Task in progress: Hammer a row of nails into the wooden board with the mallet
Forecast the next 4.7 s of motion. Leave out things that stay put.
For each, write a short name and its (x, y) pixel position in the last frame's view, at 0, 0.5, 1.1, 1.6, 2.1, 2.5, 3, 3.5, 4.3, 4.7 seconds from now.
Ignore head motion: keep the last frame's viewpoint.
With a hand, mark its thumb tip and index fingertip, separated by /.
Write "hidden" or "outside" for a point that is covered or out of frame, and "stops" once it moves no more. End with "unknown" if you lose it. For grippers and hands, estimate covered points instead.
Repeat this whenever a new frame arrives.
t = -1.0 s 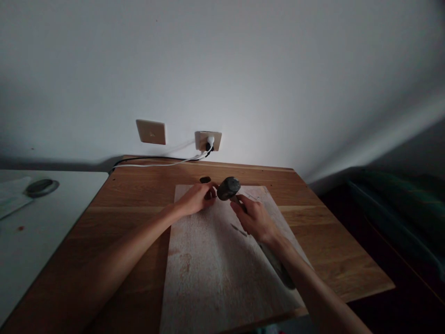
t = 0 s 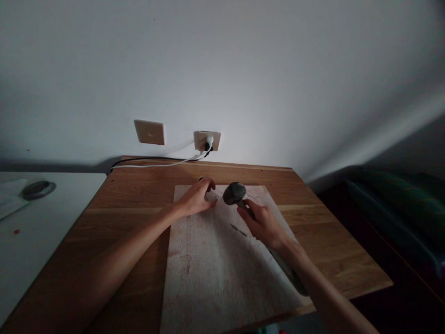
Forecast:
rubber mallet with black head and pale handle: (249, 213) (262, 228) (262, 228) (262, 227) (244, 211) (230, 207) (257, 219) (268, 229) (268, 230) (259, 226)
small metal nail: hidden hidden (216, 195) (213, 196) (211, 194) (204, 195) (213, 198) stops
left hand: (214, 200)/(216, 192) (240, 230)/(244, 236) (208, 196)/(212, 198) (208, 197)/(212, 199) (204, 199)/(213, 191) (202, 199)/(212, 185) (211, 201)/(215, 195) (243, 236)/(246, 242) (199, 198)/(200, 199) (198, 199)/(201, 196)
right hand: (239, 209)/(238, 213) (255, 222)/(251, 225) (256, 221)/(252, 225) (256, 222)/(253, 226) (235, 207)/(232, 210) (221, 204)/(220, 208) (245, 214)/(244, 218) (262, 225)/(256, 225) (261, 225)/(256, 225) (251, 221)/(247, 223)

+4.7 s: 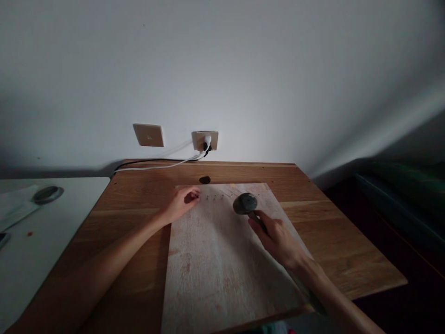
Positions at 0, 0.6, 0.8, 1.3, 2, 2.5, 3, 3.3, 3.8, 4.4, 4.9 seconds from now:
rubber mallet with black head and pale handle: (261, 224) (225, 205) (224, 205) (229, 207) (251, 244) (330, 226) stops
pale wooden board: (233, 250) (233, 250) (233, 250) (233, 250) (233, 250) (234, 247) (267, 243) (307, 230) (313, 225) stops
left hand: (198, 199)/(201, 196) (195, 201)/(200, 190) (194, 201)/(200, 189) (195, 200)/(200, 188) (198, 200)/(201, 189) (177, 215)/(187, 186) (205, 221)/(214, 185) (249, 209)/(249, 182) (224, 206)/(227, 201) stops
right hand: (250, 219)/(247, 221) (211, 202)/(211, 207) (211, 203)/(210, 206) (215, 205)/(217, 205) (252, 237)/(247, 233) (251, 324)/(250, 278) (297, 305)/(291, 267) (349, 272)/(347, 247) (259, 268)/(254, 278) (221, 258)/(219, 268) (221, 258)/(218, 265)

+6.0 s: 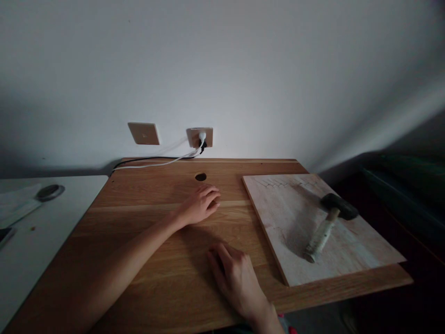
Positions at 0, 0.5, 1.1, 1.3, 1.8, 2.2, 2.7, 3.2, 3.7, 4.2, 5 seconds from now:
pale wooden board: (310, 223) (310, 223) (310, 223) (310, 223) (310, 223) (310, 223) (310, 223) (310, 223) (310, 223) (302, 222) (232, 233)
left hand: (218, 203)/(221, 198) (218, 203)/(222, 198) (218, 203)/(222, 197) (217, 203)/(221, 196) (216, 203)/(221, 196) (217, 203)/(222, 197) (217, 202)/(221, 197) (217, 202)/(221, 197) (240, 187)/(241, 182) (250, 182)/(247, 173) (186, 181)/(183, 179)
right hand: (211, 254)/(208, 260) (211, 254)/(209, 262) (210, 254)/(207, 261) (211, 255)/(207, 259) (209, 251)/(207, 259) (210, 251)/(207, 261) (211, 252)/(208, 260) (213, 257)/(209, 260) (375, 251)/(378, 242) (375, 249)/(379, 244) (327, 275)/(321, 260)

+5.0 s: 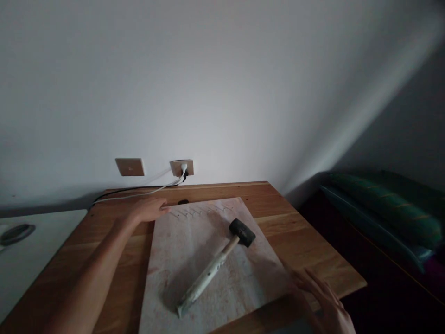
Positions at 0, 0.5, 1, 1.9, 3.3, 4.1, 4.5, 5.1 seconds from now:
pale wooden board: (212, 258) (189, 264) (195, 264) stops
left hand: (170, 209)/(167, 208) (161, 215)/(160, 215) (158, 223)/(162, 223) (156, 222)/(164, 219) (163, 220)/(170, 220) (165, 219)/(166, 222) (169, 217)/(168, 221) (165, 220)/(169, 222)
right hand: (296, 289)/(292, 275) (226, 204)/(223, 201) (220, 197)/(219, 201) (218, 215)/(212, 210) (211, 213)/(206, 212) (211, 211)/(207, 215) (202, 223)/(200, 226) (199, 215)/(199, 216)

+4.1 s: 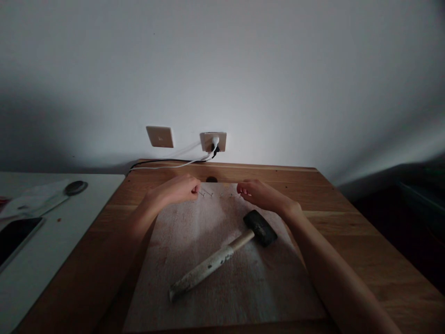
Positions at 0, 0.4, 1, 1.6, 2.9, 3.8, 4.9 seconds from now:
left hand: (193, 194)/(194, 197) (197, 193)/(196, 196) (193, 195)/(197, 198) (198, 192)/(197, 195) (202, 194)/(203, 195) (208, 200)/(201, 203) (191, 202)/(195, 203)
right hand: (243, 193)/(238, 196) (233, 205)/(231, 207) (229, 195)/(228, 196) (232, 195)/(226, 195) (224, 194)/(222, 196) (216, 194)/(212, 192) (214, 194)/(213, 196)

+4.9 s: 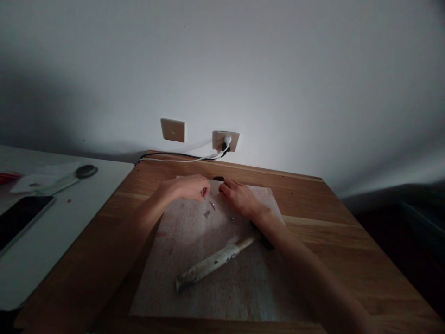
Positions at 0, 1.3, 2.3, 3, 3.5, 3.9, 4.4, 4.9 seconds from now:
pale wooden board: (229, 244) (229, 244) (229, 244) (213, 240) (151, 238) (142, 237) (147, 238) (242, 255)
left hand: (199, 197)/(203, 199) (207, 197)/(212, 197) (189, 205)/(192, 202) (157, 226)/(157, 220) (77, 214)/(80, 217) (71, 215)/(75, 215) (80, 216)/(81, 216) (177, 249)/(178, 241)
right hand: (222, 192)/(220, 194) (226, 199)/(216, 197) (284, 224)/(280, 214) (286, 275)/(279, 259) (219, 278)/(216, 255) (216, 278)/(211, 253) (221, 277)/(215, 264) (321, 272)/(315, 266)

